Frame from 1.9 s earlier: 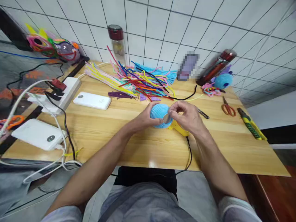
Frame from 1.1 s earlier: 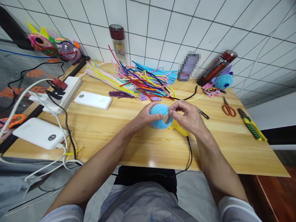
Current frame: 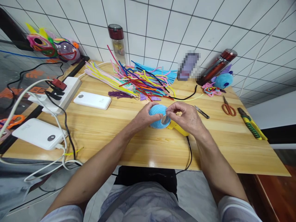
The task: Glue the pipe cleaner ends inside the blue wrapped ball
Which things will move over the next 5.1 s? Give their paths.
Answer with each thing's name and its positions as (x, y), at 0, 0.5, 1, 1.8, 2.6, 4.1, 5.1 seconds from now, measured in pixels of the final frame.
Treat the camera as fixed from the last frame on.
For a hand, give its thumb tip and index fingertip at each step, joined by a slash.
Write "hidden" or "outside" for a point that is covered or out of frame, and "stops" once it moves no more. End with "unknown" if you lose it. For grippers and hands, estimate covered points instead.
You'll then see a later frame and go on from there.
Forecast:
blue pipe-cleaner-wrapped ball: (160, 117) (159, 115) (159, 114) (158, 114) (159, 115) (158, 109) (154, 105)
left hand: (163, 116)/(160, 106) (163, 115)/(157, 104) (161, 112)/(157, 103) (162, 115)/(156, 104) (161, 114)/(158, 103) (162, 112)/(155, 100) (158, 106)/(148, 96)
right hand: (168, 112)/(168, 114) (169, 112)/(170, 114) (169, 112)/(169, 114) (169, 112)/(168, 114) (167, 111)/(168, 114) (170, 109)/(167, 111) (164, 112)/(158, 102)

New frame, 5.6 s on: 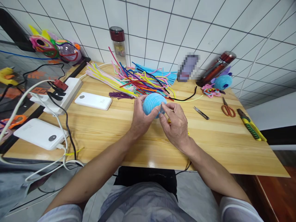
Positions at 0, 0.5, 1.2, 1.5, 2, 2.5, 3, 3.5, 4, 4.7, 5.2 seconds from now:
blue pipe-cleaner-wrapped ball: (154, 105) (157, 108) (158, 109) (159, 109) (161, 111) (162, 114) (164, 117) (161, 113) stops
left hand: (158, 107)/(148, 97) (160, 108)/(151, 99) (162, 111)/(154, 99) (163, 112)/(155, 99) (165, 113)/(158, 100) (166, 115)/(160, 103) (167, 117)/(162, 106) (166, 114)/(159, 104) (165, 114)/(158, 102) (164, 115)/(158, 102) unknown
right hand: (162, 114)/(158, 102) (167, 109)/(164, 107) (167, 109)/(168, 110) (167, 111)/(172, 110) (170, 109)/(172, 107) (169, 113)/(170, 111) (170, 114)/(169, 113) (174, 111)/(171, 111) (174, 112)/(172, 115) (170, 111)/(171, 106) (170, 108)/(171, 103)

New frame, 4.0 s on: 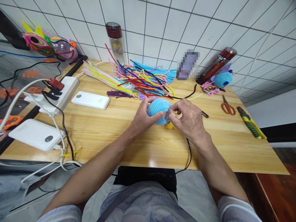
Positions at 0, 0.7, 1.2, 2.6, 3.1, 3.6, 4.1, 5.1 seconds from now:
blue pipe-cleaner-wrapped ball: (159, 112) (159, 112) (159, 111) (157, 112) (158, 112) (158, 111) (157, 110) (161, 119)
right hand: (173, 110)/(171, 114) (169, 109)/(170, 105) (169, 107)/(169, 102) (165, 110)/(161, 110) (164, 111)/(159, 109) (161, 117)/(159, 107) (164, 113)/(160, 107) (170, 113)/(165, 113)

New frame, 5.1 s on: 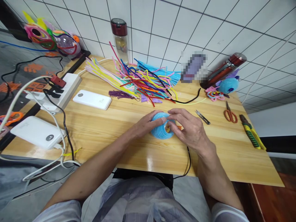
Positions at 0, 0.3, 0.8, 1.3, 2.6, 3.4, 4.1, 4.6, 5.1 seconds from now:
blue pipe-cleaner-wrapped ball: (162, 125) (162, 126) (164, 127) (162, 124) (161, 121) (160, 122) (160, 118) (153, 106) (153, 100)
yellow hot glue gun: (173, 129) (173, 129) (173, 129) (173, 129) (173, 129) (173, 129) (173, 129) (173, 126) (214, 125)
left hand: (166, 119)/(166, 117) (167, 122)/(168, 117) (168, 124)/(168, 120) (166, 119)/(166, 115) (163, 118)/(159, 110) (164, 120)/(161, 109) (162, 117)/(158, 105) (153, 107)/(146, 96) (153, 100)/(147, 89)
right hand: (171, 121)/(167, 120) (172, 121)/(169, 123) (172, 121)/(169, 124) (173, 121)/(167, 120) (161, 127)/(163, 118) (162, 128)/(162, 118) (181, 127)/(182, 119) (173, 132)/(175, 124) (203, 134)/(198, 122)

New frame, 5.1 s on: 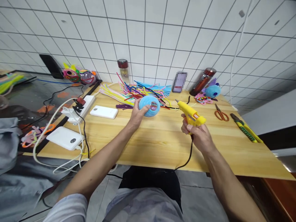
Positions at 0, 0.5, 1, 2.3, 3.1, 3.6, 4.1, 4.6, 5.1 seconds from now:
blue pipe-cleaner-wrapped ball: (149, 106) (149, 111) (152, 114) stops
yellow hot glue gun: (191, 115) (180, 115) (175, 119) stops
left hand: (149, 105)/(144, 99) (148, 112)/(143, 105) (151, 114)/(147, 107) stops
right hand: (187, 123)/(183, 117) (178, 118)/(171, 118) (174, 120)/(167, 123) (173, 121)/(168, 125) (173, 121)/(167, 128) (174, 121)/(168, 128) stops

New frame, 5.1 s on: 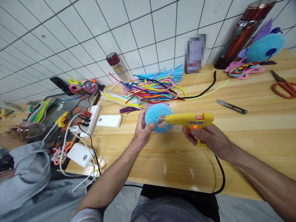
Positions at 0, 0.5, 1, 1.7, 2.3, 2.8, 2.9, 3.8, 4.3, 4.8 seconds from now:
yellow hot glue gun: (191, 121) (190, 121) (191, 121) (191, 121) (220, 114) (198, 122) (196, 126) (202, 140) stops
left hand: (154, 123)/(150, 108) (155, 122)/(150, 108) (155, 123)/(150, 109) (155, 122)/(150, 109) (153, 118)/(151, 109) (151, 118)/(150, 108) (152, 119)/(151, 108) (158, 126)/(148, 108) (160, 128)/(150, 108) (163, 130)/(150, 108)
right hand: (189, 129)/(185, 135) (189, 129)/(185, 136) (189, 128)/(186, 136) (191, 128)/(186, 136) (211, 124)/(196, 115) (205, 132)/(203, 119) (202, 131)/(202, 118) (159, 122)/(170, 104) (160, 123)/(169, 107) (160, 123)/(169, 107)

